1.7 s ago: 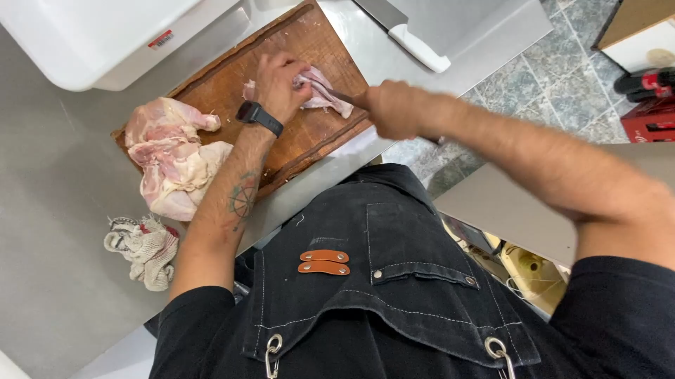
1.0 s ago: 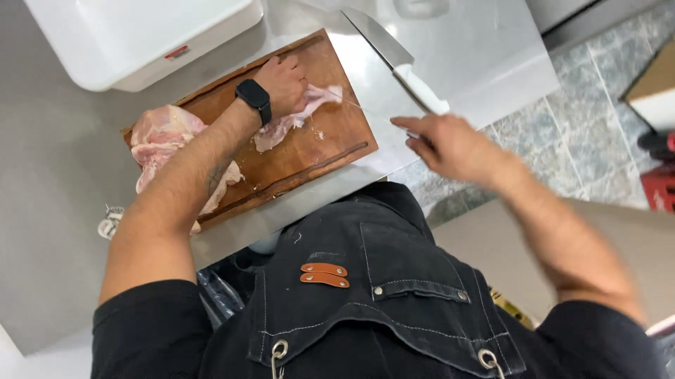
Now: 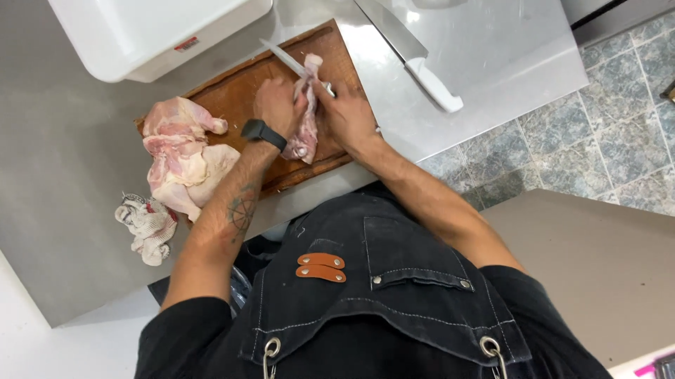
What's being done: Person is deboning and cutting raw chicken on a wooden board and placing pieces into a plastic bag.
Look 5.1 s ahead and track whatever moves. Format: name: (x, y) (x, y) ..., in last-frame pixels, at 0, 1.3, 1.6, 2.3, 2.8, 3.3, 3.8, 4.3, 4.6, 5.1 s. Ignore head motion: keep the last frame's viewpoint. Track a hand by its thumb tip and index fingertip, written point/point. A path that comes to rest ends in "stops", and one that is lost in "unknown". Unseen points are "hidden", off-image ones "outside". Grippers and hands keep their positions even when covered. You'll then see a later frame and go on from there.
dark-handled boning knife: (320, 83) (313, 112) (317, 90) (296, 141) (283, 144) (293, 155) (295, 149) (284, 141) (285, 138) (273, 142)
skinless chicken leg meat: (306, 124) (299, 129) (291, 129) (282, 127) (281, 127) (272, 128) (270, 124) stops
left hand: (304, 96)/(291, 100) (286, 112)/(278, 111) (270, 94)/(260, 97) (239, 92)/(235, 89) (231, 98)/(226, 98) (226, 99)/(222, 98) (276, 152)/(272, 137) (280, 152)/(279, 144) (277, 151)/(276, 146) (273, 149)/(274, 148)
right hand: (330, 106)/(313, 84) (327, 128)/(311, 113) (325, 102)/(320, 96) (339, 166)/(303, 136) (311, 183)/(293, 148) (314, 201)/(301, 161) (324, 171)/(303, 154) (325, 155)/(308, 149) (329, 160)/(325, 159) (300, 143)/(282, 137)

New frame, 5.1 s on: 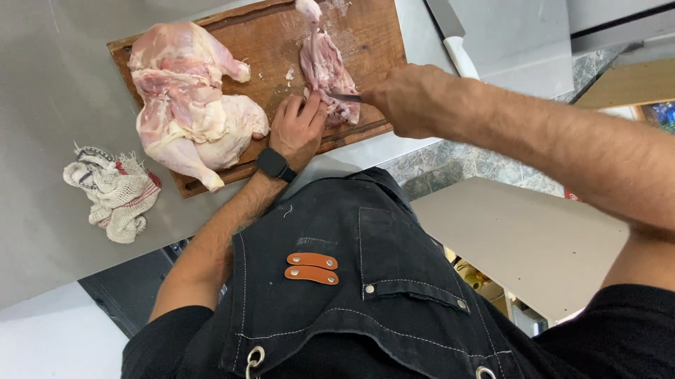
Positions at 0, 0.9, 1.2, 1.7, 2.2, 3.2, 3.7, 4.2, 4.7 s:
dark-handled boning knife: (353, 98) (367, 123) (344, 115) (335, 108) (343, 112) (361, 127) (439, 117) (441, 101) (438, 54)
skinless chicken leg meat: (328, 76) (334, 88) (335, 86) (338, 88) (336, 89) (331, 90) (334, 88) (327, 90) (340, 41)
left hand: (320, 107)/(321, 106) outside/(331, 17) (257, 9)/(274, 46) (262, 26)/(277, 61) (279, 28)/(291, 63) (241, 32)/(261, 68) (287, 34)/(272, 21) (317, 94)/(307, 92) (339, 57)/(330, 66)
right hand: (396, 102)/(359, 93) (390, 157)/(374, 125) (366, 160)/(353, 124) (363, 153)/(344, 112) (372, 151)/(355, 119) (400, 162)/(368, 126) (452, 132)/(422, 108) (458, 124)/(439, 97) (473, 83)/(450, 65)

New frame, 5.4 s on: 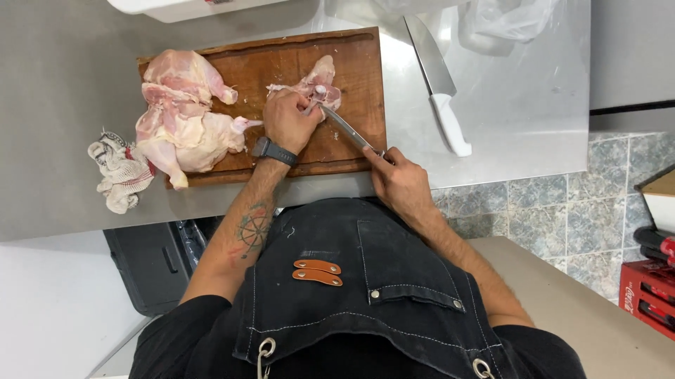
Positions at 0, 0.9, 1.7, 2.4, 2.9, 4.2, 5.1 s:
dark-handled boning knife: (356, 138) (331, 116) (341, 146) (360, 152) (325, 138) (309, 143) (299, 141)
skinless chicken leg meat: (317, 89) (318, 101) (304, 108) (304, 117) (307, 113) (305, 117) (296, 121)
chicken leg bone: hidden hidden hidden (288, 134) (295, 135) (293, 144) (289, 150)
left hand: (316, 108)/(308, 108) (316, 118)/(311, 121) (285, 104)/(286, 105) (324, 172)/(319, 157) (280, 144)/(260, 144) (272, 148)/(257, 151) (256, 149)/(255, 159)
right hand: (376, 166)/(365, 152) (348, 134)/(331, 121) (354, 175)/(345, 145) (383, 186)/(370, 157) (369, 150)/(338, 137) (358, 160)/(325, 145) (329, 128)/(303, 127)

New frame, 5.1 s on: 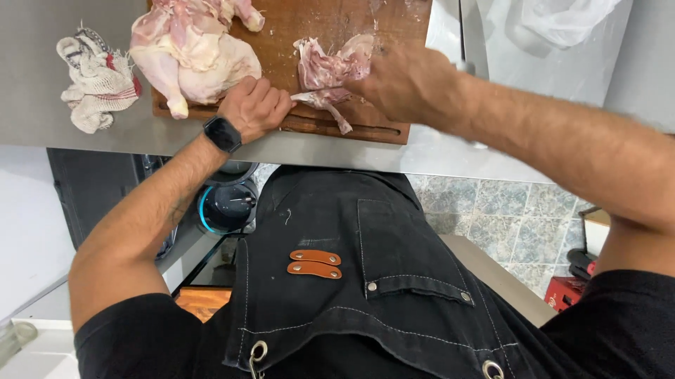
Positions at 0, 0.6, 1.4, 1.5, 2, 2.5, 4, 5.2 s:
dark-handled boning knife: (337, 88) (357, 115) (419, 96) (409, 94) (357, 80) (356, 92) (350, 94) (346, 88)
skinless chicken leg meat: (331, 68) (335, 73) outside (335, 15) (328, 30) (327, 38) (329, 44) (325, 46)
chicken leg bone: (315, 99) (318, 103) (320, 83) (320, 81) (321, 67) (311, 68) (320, 88) (315, 89)
left hand: (279, 89)/(275, 101) (288, 106)/(289, 95) (323, 20)/(317, 9) (322, 58)/(323, 42) (314, 91)/(321, 80) (321, 102)/(324, 92) (294, 90)/(281, 98) (293, 87)/(275, 97)
right hand: (377, 80)/(345, 74) (394, 146)/(369, 121) (432, 126)/(426, 95) (425, 132)/(417, 98) (389, 110)/(365, 84) (392, 122)/(366, 96) (374, 111)/(345, 89) (393, 111)/(356, 87)

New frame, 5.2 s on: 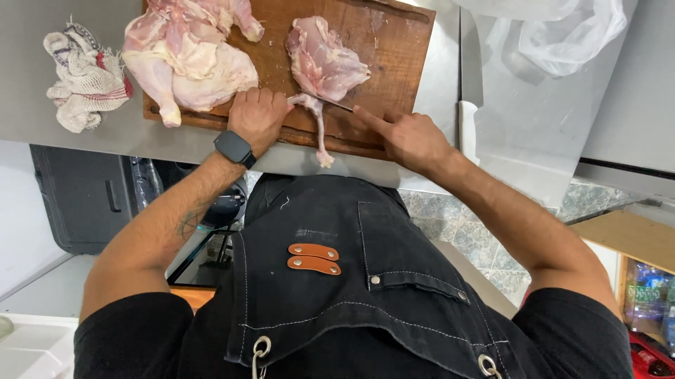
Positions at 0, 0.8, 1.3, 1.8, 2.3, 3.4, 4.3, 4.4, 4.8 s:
dark-handled boning knife: (344, 106) (328, 101) (325, 103) (357, 136) (441, 151) outside (407, 109) (411, 104) (444, 110)
skinless chicken leg meat: (325, 60) (324, 62) (324, 64) (332, 77) (332, 77) (332, 77) (331, 70) (344, 59) (365, 76)
chicken leg bone: (312, 103) (310, 105) (311, 105) (279, 119) outside outside hidden hidden hidden
left hand: (290, 100)/(272, 109) (287, 101)/(270, 110) (289, 102)/(270, 112) (264, 116)/(252, 117) outside outside (313, 64)/(303, 72) (337, 49)/(335, 47) (350, 55)/(328, 52)
right hand: (389, 133)/(354, 106) (372, 131)/(340, 109) (353, 141)/(330, 108) (387, 171)/(370, 144) (428, 176)/(438, 149) outside (401, 141)/(418, 97) (403, 135)/(425, 94) (432, 132)/(454, 111)

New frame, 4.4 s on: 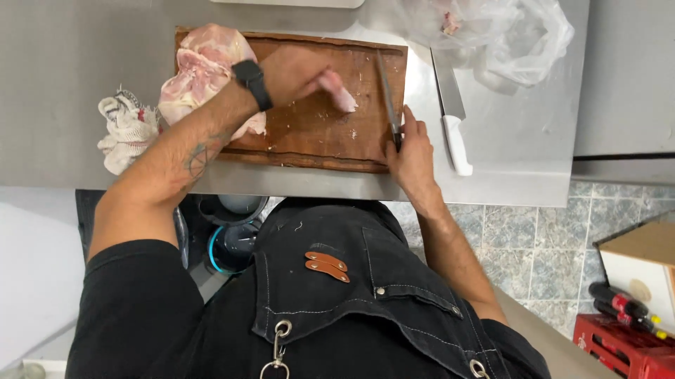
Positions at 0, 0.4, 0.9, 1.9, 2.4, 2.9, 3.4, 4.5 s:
dark-handled boning knife: (391, 112) (425, 119) (423, 115) (426, 121) stops
white-handled chef's knife: (450, 109) (450, 109) (450, 109) (450, 109) (459, 114) (474, 135) (397, 121) (369, 125)
skinless chicken leg meat: (335, 89) (355, 102) (347, 116) (346, 115) (345, 110) (380, 106) (354, 98) (361, 95)
left hand: (326, 78)/(324, 77) (337, 82)/(319, 82) (346, 100)/(344, 81) (335, 107)/(335, 92) (332, 93)/(323, 104) (390, 116)/(382, 104) (342, 104)/(338, 88) (364, 109)/(343, 77)
right hand: (393, 144)/(406, 107) (421, 142)/(437, 121) (423, 136)/(434, 122) (428, 135)/(440, 122) (460, 143)/(469, 119) (466, 156)/(485, 145) (402, 152)/(410, 133) (383, 149)/(382, 126)

